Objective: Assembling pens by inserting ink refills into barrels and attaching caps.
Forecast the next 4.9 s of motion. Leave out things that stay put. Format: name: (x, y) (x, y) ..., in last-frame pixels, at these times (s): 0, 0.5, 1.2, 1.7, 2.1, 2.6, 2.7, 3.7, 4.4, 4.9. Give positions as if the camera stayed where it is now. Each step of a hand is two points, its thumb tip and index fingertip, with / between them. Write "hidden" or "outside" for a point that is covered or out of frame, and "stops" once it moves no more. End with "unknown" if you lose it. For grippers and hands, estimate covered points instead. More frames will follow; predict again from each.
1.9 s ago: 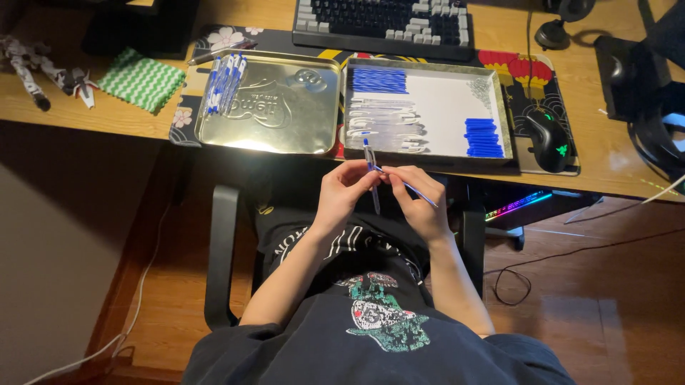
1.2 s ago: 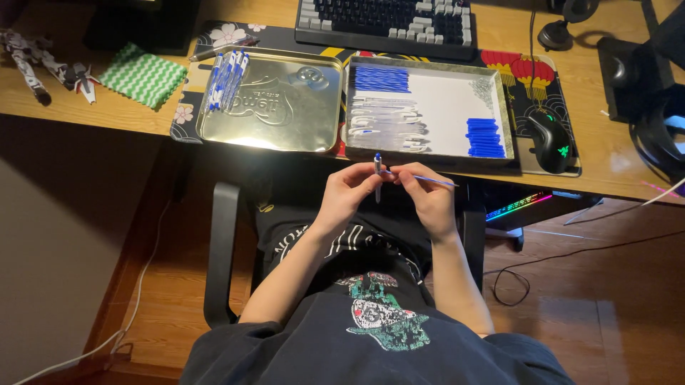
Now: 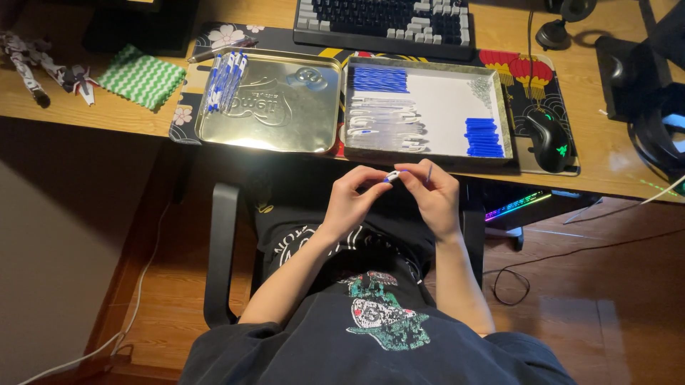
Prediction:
blue ink refill: (429, 174) (451, 181) (431, 179) (424, 181) (435, 171) (503, 131) (502, 133) (463, 162) (411, 195) (489, 160)
clear pen barrel with white clip: (391, 178) (402, 187) (386, 181) (387, 184) (378, 177) (377, 174) (377, 173) (384, 169) (372, 179) (414, 168)
blue pen clicker cap: (396, 168) (415, 177) (403, 188) (402, 191) (415, 163) (485, 140) (484, 140) hidden hidden hidden
left hand: (391, 185)/(389, 174) (397, 193)/(403, 188) (397, 196)/(398, 193) (396, 200)/(396, 199) (392, 189)/(395, 184) (388, 181)/(392, 180) (387, 181)/(392, 180) (377, 172)/(388, 181) (350, 160)/(351, 142) (378, 177)/(388, 165)
right hand: (401, 172)/(396, 166) (421, 166)/(416, 167) (408, 170)/(399, 175) (400, 175)/(394, 175) (414, 170)/(414, 166) (492, 142)/(494, 136) (491, 141)/(492, 138) (445, 163)/(439, 163) (391, 200)/(384, 197) (449, 157)/(446, 148)

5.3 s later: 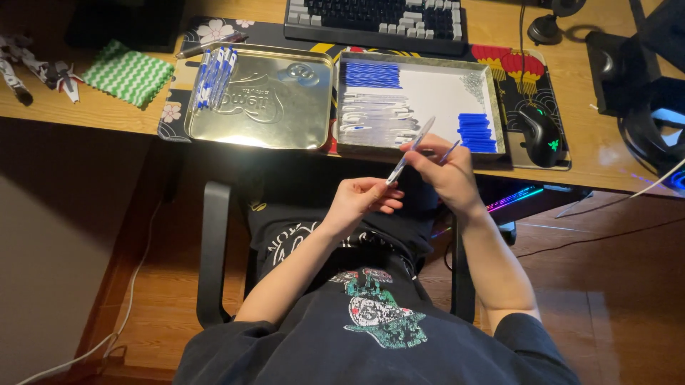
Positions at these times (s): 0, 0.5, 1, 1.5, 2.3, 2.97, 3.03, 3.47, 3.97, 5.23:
blue ink refill: (448, 152) (494, 109) (392, 138) (436, 100) (388, 131) hidden hidden hidden hidden hidden
clear pen barrel with white clip: (410, 151) (467, 85) (437, 93) (414, 99) (374, 135) (385, 134) hidden hidden hidden hidden
blue ink refill: hidden (409, 177) (414, 182) (414, 181) (420, 191) (396, 172) (395, 170) (393, 164) (393, 165) (405, 166)
small metal spring: hidden (423, 164) (427, 167) (430, 170) (436, 183) (405, 156) (403, 157) (401, 148) (402, 150) (416, 151)
left hand: (387, 182)/(398, 182) (392, 192)/(400, 198) (395, 197)/(400, 202) (394, 197)/(399, 202) (397, 202)/(402, 206) (386, 189)/(392, 196) (387, 188)/(391, 196) (384, 182)/(392, 189) (385, 183)/(391, 187) (389, 187)/(395, 193)
right hand: (404, 153)/(403, 147) (466, 84)/(452, 72) (386, 144)/(388, 137) (416, 100)/(413, 90) (382, 143)/(386, 135) (525, 309)/(511, 319) (564, 375)/(513, 382) (538, 384)/(511, 364) (486, 229)/(477, 231) unknown

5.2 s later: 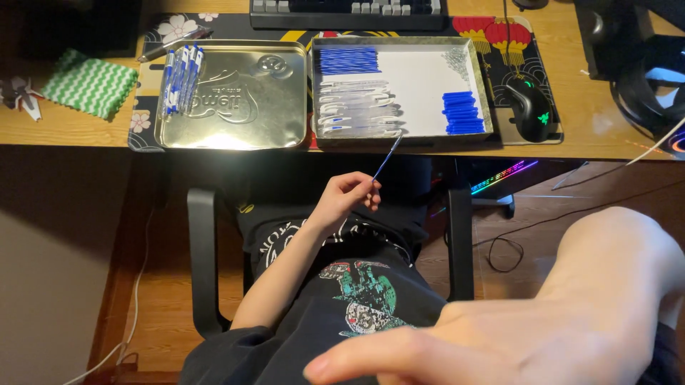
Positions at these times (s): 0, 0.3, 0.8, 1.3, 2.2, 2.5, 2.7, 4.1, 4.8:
blue ink refill: hidden (554, 338) (433, 159) (516, 37) hidden hidden hidden hidden hidden
blue ink refill: (386, 158) (380, 161) (379, 162) (384, 162) (380, 163) (380, 162) (380, 163) (347, 68) (333, 68)
small metal spring: (397, 141) (388, 144) (388, 146) (467, 37) hidden hidden hidden hidden hidden
left hand: (372, 182)/(379, 187) (369, 182)/(376, 190) (368, 181)/(374, 186) (369, 183)/(376, 190) (368, 182)/(375, 190) (367, 183)/(374, 190) (367, 183)/(374, 190) (362, 178)/(375, 183) (358, 175)/(374, 183)

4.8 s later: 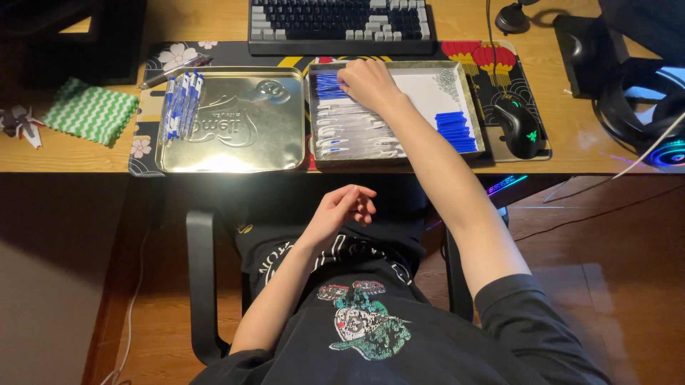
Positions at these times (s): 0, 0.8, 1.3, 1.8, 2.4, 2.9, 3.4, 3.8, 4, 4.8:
blue ink refill: hidden (364, 56) hidden hidden hidden (362, 206) (409, 180) (398, 183) (391, 188) (373, 203)
clear pen barrel with white clip: hidden (196, 99) (196, 99) (196, 99) (203, 92) (291, 126) (340, 171) (343, 171) (339, 172) (339, 184)
blue pen clicker cap: hidden hidden hidden hidden hidden hidden (352, 149) (353, 148) (342, 147) (324, 148)
left hand: (359, 189)/(375, 196) (329, 172)/(342, 174) (241, 125)/(237, 117) (240, 123)/(228, 111) (208, 108)/(205, 109) (283, 145)/(273, 116) (342, 181)/(342, 165) (337, 177)/(345, 167) (339, 176)/(340, 164) (342, 177)/(337, 162)
right hand: (343, 85)/(346, 85) (366, 68)/(361, 67) (401, 213)/(392, 209) (384, 220)/(397, 218) (385, 219)/(397, 207) (359, 205)/(343, 204) (414, 162)/(384, 171) (391, 169)/(367, 176) (375, 174)/(357, 176) (353, 187)/(344, 177)

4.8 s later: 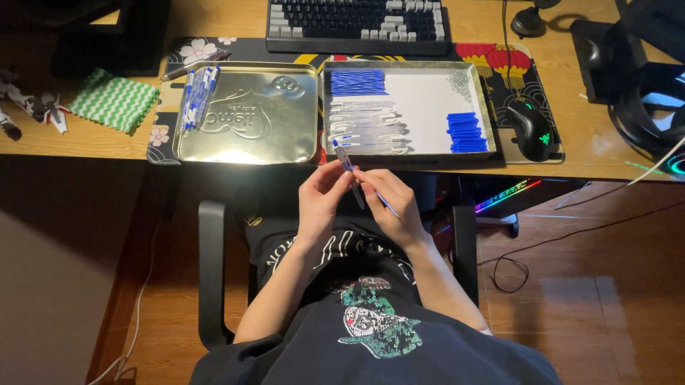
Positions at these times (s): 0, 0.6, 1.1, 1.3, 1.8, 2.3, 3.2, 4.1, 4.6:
blue ink refill: (381, 199) (402, 178) (423, 170) (412, 165) (428, 186) (483, 126) (480, 136) (530, 229) (609, 377)
clear pen barrel with white clip: (349, 174) (359, 183) (363, 187) (372, 184) (378, 200) (386, 205) (394, 204) (394, 202) (389, 201)
blue pen clicker cap: (335, 143) (353, 166) (363, 166) (377, 174) (392, 189) (467, 128) (462, 140) stops
left hand: (352, 173)/(347, 158) (366, 183)/(365, 171) (369, 187)/(368, 177) (374, 192)/(372, 181) (383, 204)/(381, 194) (385, 209)/(392, 200) (390, 212)/(396, 201) (390, 210)/(396, 202) (390, 211)/(389, 198)
right hand: (362, 182)/(353, 172) (384, 176)/(371, 176) (419, 162)/(396, 173) (401, 167)/(382, 165) (393, 185)/(390, 182) (470, 131)/(474, 126) (466, 145)/(469, 140) outside (521, 368)/(501, 368)

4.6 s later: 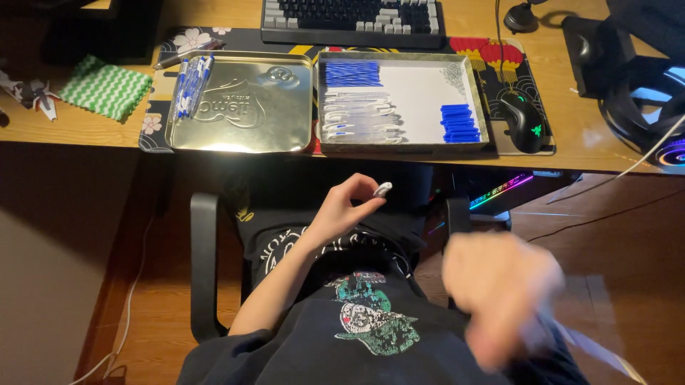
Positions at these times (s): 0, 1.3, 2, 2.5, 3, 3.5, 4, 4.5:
blue ink refill: (594, 349) (423, 142) hidden hidden hidden hidden hidden hidden
clear pen barrel with white clip: (381, 190) (393, 141) (364, 109) (352, 112) stops
blue ink refill: hidden (369, 178) (383, 171) (366, 160) (356, 147) (359, 147) (354, 144) (342, 134)
small metal spring: hidden hidden (392, 158) (372, 147) (363, 120) (450, 82) hidden hidden
left hand: (381, 202)/(381, 188) (364, 183)/(369, 175) (370, 189)/(376, 186) (358, 178)/(365, 175) (349, 171)/(355, 167) (351, 172)/(358, 171) (349, 170)/(355, 168) (333, 162)/(338, 154)
right hand: (509, 343)/(489, 346) (387, 140)/(386, 133) (367, 117)/(371, 108) (363, 109)/(363, 108) (366, 119)/(368, 115) (453, 89)/(460, 95) (404, 91)/(401, 87) (332, 134)/(321, 126)

